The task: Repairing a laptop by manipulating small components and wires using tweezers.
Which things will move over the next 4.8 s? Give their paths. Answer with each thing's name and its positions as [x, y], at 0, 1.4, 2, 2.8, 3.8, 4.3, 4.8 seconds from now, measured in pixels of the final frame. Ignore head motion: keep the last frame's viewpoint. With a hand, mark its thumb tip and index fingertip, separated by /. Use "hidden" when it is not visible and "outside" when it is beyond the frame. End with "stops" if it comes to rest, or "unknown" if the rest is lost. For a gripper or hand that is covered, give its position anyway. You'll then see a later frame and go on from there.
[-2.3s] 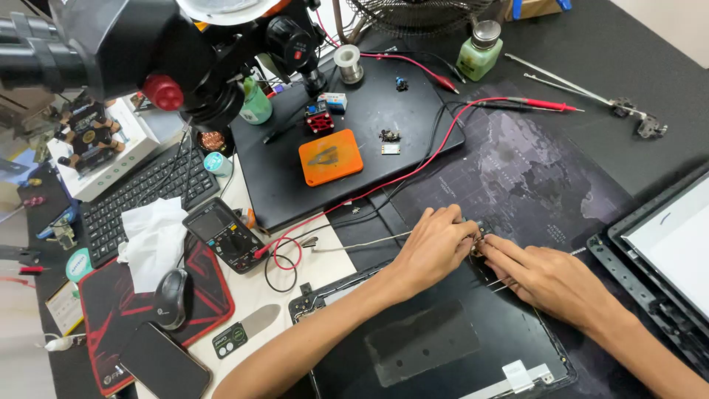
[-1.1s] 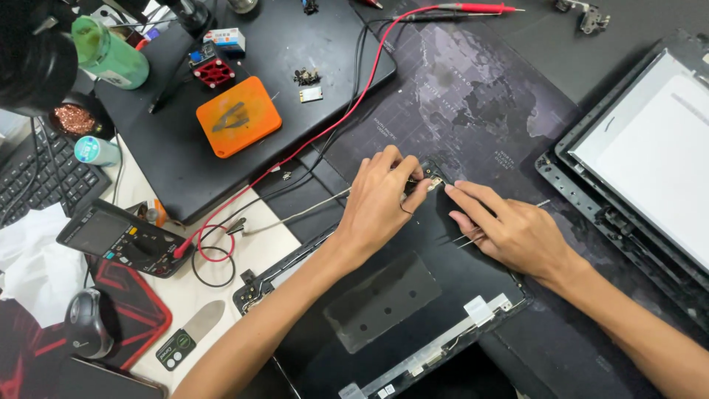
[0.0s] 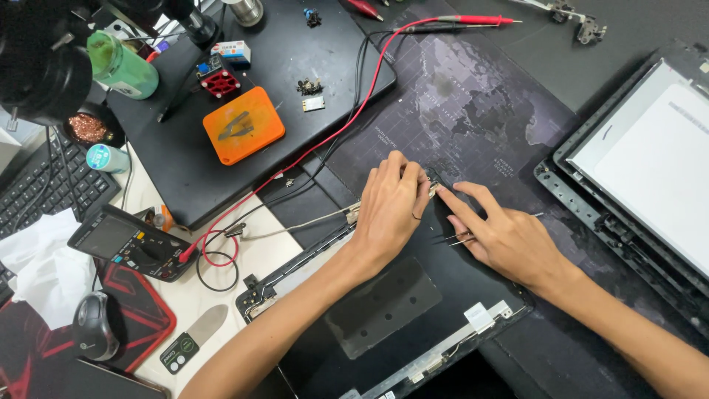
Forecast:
metal tweezers with black grip: [453, 239] [467, 238] [456, 228] [458, 219] [479, 225] stops
left hand: [425, 186]/[418, 180] [424, 191]/[418, 185] [421, 189]/[415, 186] [423, 181]/[414, 179] [425, 192]/[421, 182] [404, 211]/[417, 195] [413, 198]/[418, 188]
right hand: [451, 228]/[444, 192] [453, 226]/[448, 196] [447, 223]/[444, 192] [444, 220]/[441, 184] [452, 222]/[468, 195] [451, 222]/[468, 196] [451, 225]/[461, 200]

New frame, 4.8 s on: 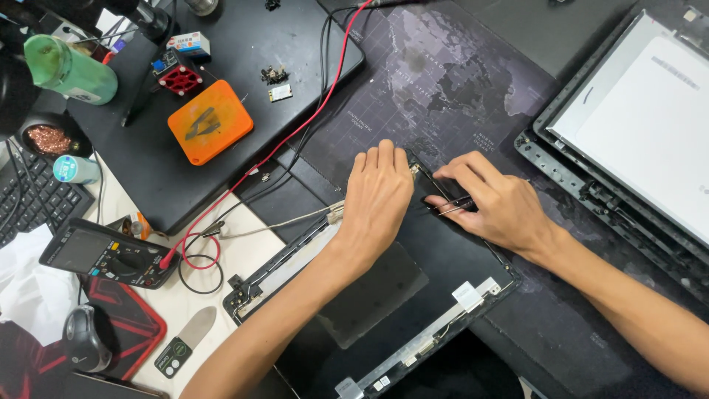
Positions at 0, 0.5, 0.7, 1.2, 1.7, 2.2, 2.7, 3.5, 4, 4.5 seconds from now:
metal tweezers with black grip: [460, 204] [458, 206] [459, 204] [457, 204] [454, 198] [443, 193] [439, 191] [440, 188] [448, 191] [446, 193]
thin grey laptop display cable: [314, 213] [314, 211] [314, 211] [314, 211] [313, 211] [306, 213] stops
left hand: [392, 179]/[396, 169] [404, 169]/[396, 167] [406, 174]/[399, 165] [407, 171]/[399, 164] [404, 168]/[397, 161] [392, 169]/[394, 156] [389, 172]/[404, 155] [389, 173]/[395, 164] [385, 174]/[386, 166] [392, 164]/[388, 162]
right hand: [431, 204]/[441, 177] [431, 206]/[431, 170] [431, 205]/[431, 169] [430, 207]/[428, 172] [432, 204]/[425, 172] [427, 202]/[418, 167] [425, 200]/[416, 158] [420, 199]/[410, 157] [425, 197]/[423, 163] [424, 197]/[420, 166]

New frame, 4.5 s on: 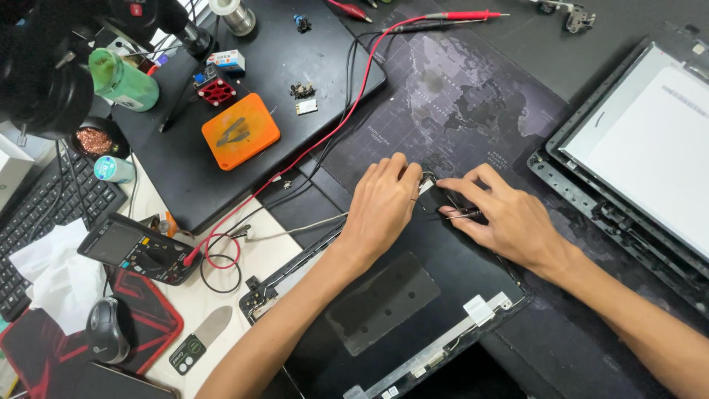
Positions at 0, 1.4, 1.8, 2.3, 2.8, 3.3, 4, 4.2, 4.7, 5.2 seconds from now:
metal tweezers with black grip: [468, 214] [460, 186] [458, 192] [450, 190] [447, 191] [446, 191] [443, 189] [442, 188] [454, 186] [456, 183]
right hand: [445, 217]/[443, 187] [463, 198]/[459, 196] [458, 200]/[456, 203] [452, 202]/[452, 199] [450, 206]/[453, 198] [448, 205]/[452, 196] [447, 205]/[452, 192] [448, 204]/[452, 188] [457, 195]/[455, 200] [457, 192]/[454, 196]

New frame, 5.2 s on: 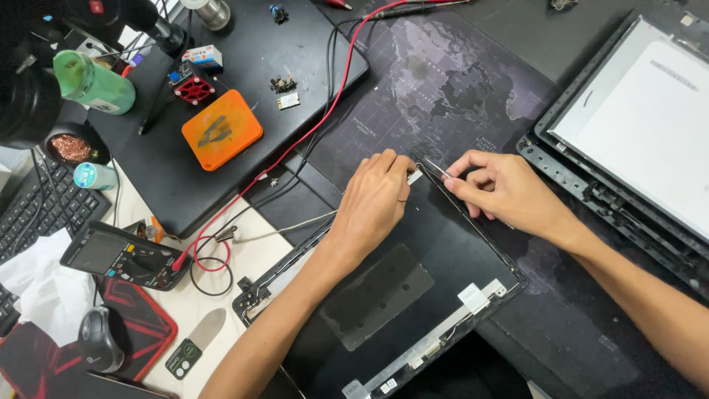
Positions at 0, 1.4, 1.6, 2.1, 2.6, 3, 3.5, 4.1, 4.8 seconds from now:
metal tweezers with black grip: [448, 175] [444, 180] [443, 183] [442, 183] [446, 187] [461, 183] [442, 190] [435, 185] [453, 183]
left hand: [399, 183]/[408, 168] [398, 181]/[410, 167] [402, 179]/[412, 164] [398, 183]/[411, 167] [394, 187]/[407, 174] [399, 180]/[404, 170] [391, 185]/[397, 177] [384, 184]/[385, 172] [390, 182]/[384, 175]
right hand: [449, 184]/[447, 188] [446, 194]/[449, 186] [446, 197]/[449, 187] [445, 197]/[448, 188] [444, 200]/[451, 184] [453, 188]/[458, 175] [429, 203]/[424, 172] [425, 198]/[418, 162] [432, 190]/[432, 167]

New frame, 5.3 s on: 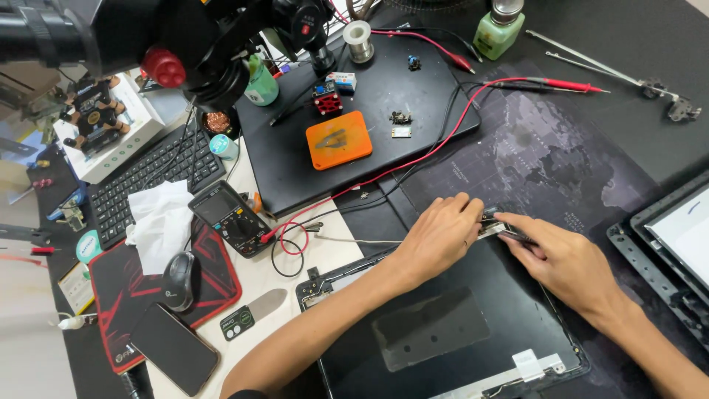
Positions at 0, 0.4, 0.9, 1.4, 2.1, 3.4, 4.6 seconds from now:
metal tweezers with black grip: [516, 235] [507, 239] [514, 268] [512, 266] [510, 270] [518, 266] [515, 264]
left hand: [479, 228]/[473, 217] [479, 224]/[473, 215] [479, 227]/[475, 218] [480, 231]/[475, 226] [480, 235]/[473, 229] [474, 240]/[484, 231] [464, 236]/[463, 224]
right hand: [507, 246]/[503, 217] [512, 252]/[501, 230] [523, 282]/[503, 234] [518, 279]/[501, 231] [522, 283]/[501, 234] [515, 268]/[510, 224] [516, 270]/[504, 226]

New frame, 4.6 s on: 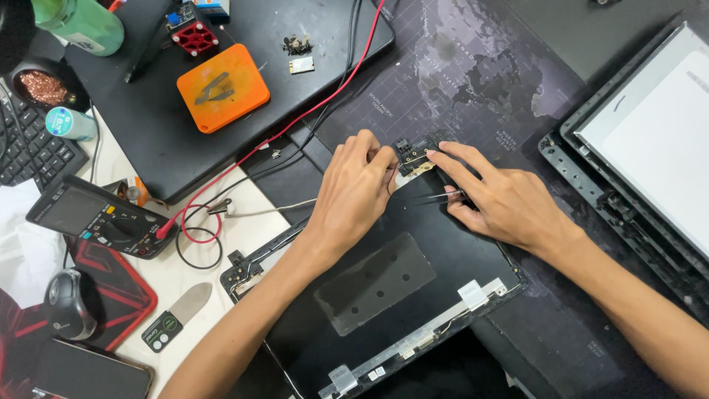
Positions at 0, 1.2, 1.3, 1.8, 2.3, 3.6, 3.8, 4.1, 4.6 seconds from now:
metal tweezers with black grip: [450, 194] [443, 199] [443, 199] [442, 200] [444, 202] [471, 201] stops
thin grey laptop display cable: [297, 205] [301, 206] [302, 205] [306, 204] [307, 204] [308, 201] [311, 198] [314, 195] [319, 198]
left hand: [393, 176]/[389, 163] [404, 172]/[399, 167] [407, 168]/[401, 162] [410, 169]/[404, 165] [407, 171]/[407, 156] [406, 157]/[404, 152] [410, 151]/[408, 147] [404, 159]/[416, 147] [425, 157]/[425, 154]
right hand: [451, 199]/[433, 155] [448, 201]/[432, 169] [449, 201]/[431, 169] [448, 203]/[432, 169] [449, 204]/[434, 170] [451, 202]/[468, 182] [450, 202]/[471, 186] [450, 202]/[468, 182] [449, 203]/[468, 181]

